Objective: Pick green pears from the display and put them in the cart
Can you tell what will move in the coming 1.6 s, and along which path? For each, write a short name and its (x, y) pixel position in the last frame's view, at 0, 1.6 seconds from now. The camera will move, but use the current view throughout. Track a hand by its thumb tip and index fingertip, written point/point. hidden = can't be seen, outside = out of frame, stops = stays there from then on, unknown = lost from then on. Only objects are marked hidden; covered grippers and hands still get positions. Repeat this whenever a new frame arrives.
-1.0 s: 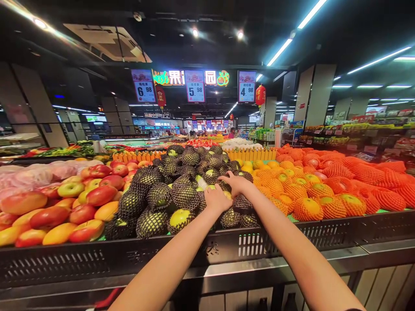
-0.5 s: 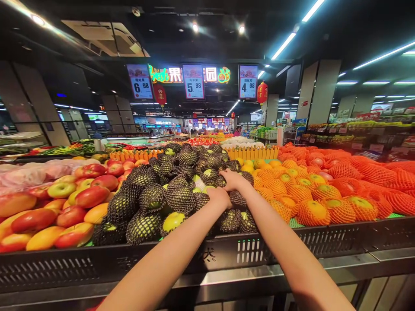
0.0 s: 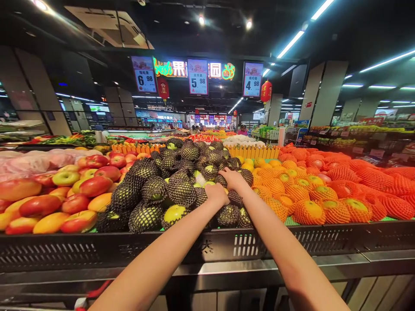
yellow-green pear: (224, 193) (138, 282)
left hand: (229, 202)/(220, 190) (117, 306)/(143, 275)
right hand: (229, 187)/(219, 174) (216, 217)/(225, 201)

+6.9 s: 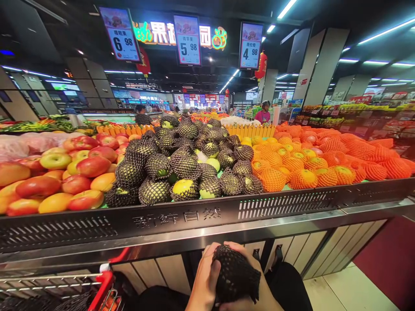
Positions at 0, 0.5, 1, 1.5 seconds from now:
yellow-green pear: (230, 268) (236, 261) (235, 261) (227, 267)
left hand: (217, 259)/(225, 253) (229, 263)/(220, 257) (232, 281)/(227, 277) (219, 249)/(209, 261)
right hand: outside/(231, 249) (228, 292)/(238, 247) (235, 310)/(238, 241) (244, 263)/(231, 249)

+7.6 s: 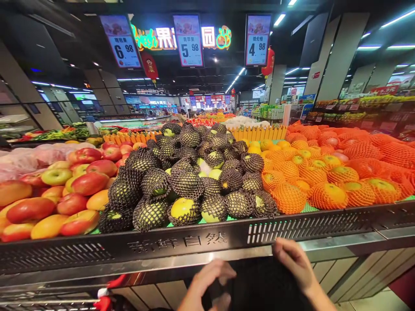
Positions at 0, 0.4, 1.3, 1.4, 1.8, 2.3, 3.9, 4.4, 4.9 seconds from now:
green pear: (215, 175) (215, 175) (218, 172) (218, 172) (218, 172) (218, 172) (204, 140) (205, 141) (212, 140)
left hand: (226, 272)/(231, 264) (216, 176)/(213, 171) (215, 173)/(210, 166) (215, 172)/(210, 166) (215, 173)/(210, 164) (220, 178)/(217, 168) (213, 147)/(197, 131) (212, 147)/(198, 131) (221, 148)/(204, 129)
right hand: (270, 249)/(276, 261) (227, 160)/(226, 144) (219, 162)/(205, 146) (218, 161)/(204, 147) (210, 159)/(208, 159) (219, 161)/(216, 144) (220, 178)/(210, 161) (213, 169)/(221, 171) unknown

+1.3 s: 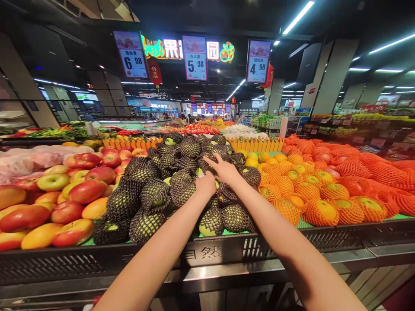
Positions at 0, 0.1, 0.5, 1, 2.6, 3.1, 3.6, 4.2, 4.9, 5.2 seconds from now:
green pear: (216, 184) (216, 183) (216, 184) (216, 184) (205, 155) (205, 155) (212, 156) (205, 156) (210, 164) (214, 168)
left hand: (213, 184)/(208, 177) (213, 184)/(208, 177) (213, 184)/(208, 175) (217, 189)/(215, 179) (212, 161)/(198, 145) (212, 161)/(199, 145) (220, 163)/(205, 145) (206, 154)/(197, 151) (204, 152)/(212, 156) (211, 156)/(215, 159)
right hand: (217, 174)/(205, 158) (216, 173)/(204, 159) (209, 170)/(207, 169) (218, 173)/(215, 156) (217, 190)/(208, 172) (211, 181)/(219, 183) unknown

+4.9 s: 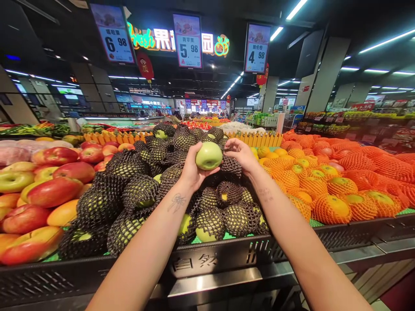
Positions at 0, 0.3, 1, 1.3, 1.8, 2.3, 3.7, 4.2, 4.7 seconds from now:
green pear: (209, 156) (213, 162) (189, 151) (184, 151) (206, 151) (203, 156) (215, 157) (203, 151) (206, 145)
black foam net sleeve: (230, 164) (231, 168) (220, 173) (228, 162) (204, 185) (220, 181) (225, 154) (211, 150) (210, 147)
left hand: (201, 142)/(211, 147) (210, 146)/(214, 151) (173, 141)/(186, 142) (167, 139)/(190, 143) (194, 138)/(216, 148) (195, 139)/(213, 149) (208, 149)/(214, 156) (213, 160)/(207, 147) (211, 149)/(203, 149)
right hand: (223, 152)/(227, 146) (221, 157)/(226, 153) (210, 161)/(213, 165) (222, 144)/(218, 149) (207, 185)/(198, 178) (211, 166)/(211, 162) unknown

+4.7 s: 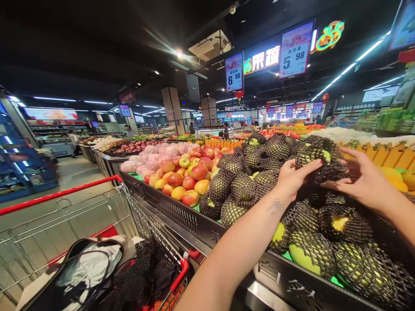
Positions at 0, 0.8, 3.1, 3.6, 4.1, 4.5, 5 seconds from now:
green pear: (316, 157) (340, 166) (322, 175) (328, 173) (318, 180) (322, 176) (329, 170)
black foam net sleeve: (321, 160) (339, 168) (322, 175) (328, 173) (318, 180) (322, 176) (329, 170)
black foam net sleeve: hidden hidden (146, 261) (182, 233) (245, 185) (330, 120) (294, 155)
left hand: (327, 162)/(311, 161) (312, 165)/(302, 168) (150, 276)/(145, 272) unknown
right hand: (321, 179)/(333, 150) (329, 172)/(333, 161) (319, 176)/(335, 155) (317, 177)/(336, 151) (308, 194)/(303, 172) (311, 186)/(318, 175) (328, 181)/(341, 172)

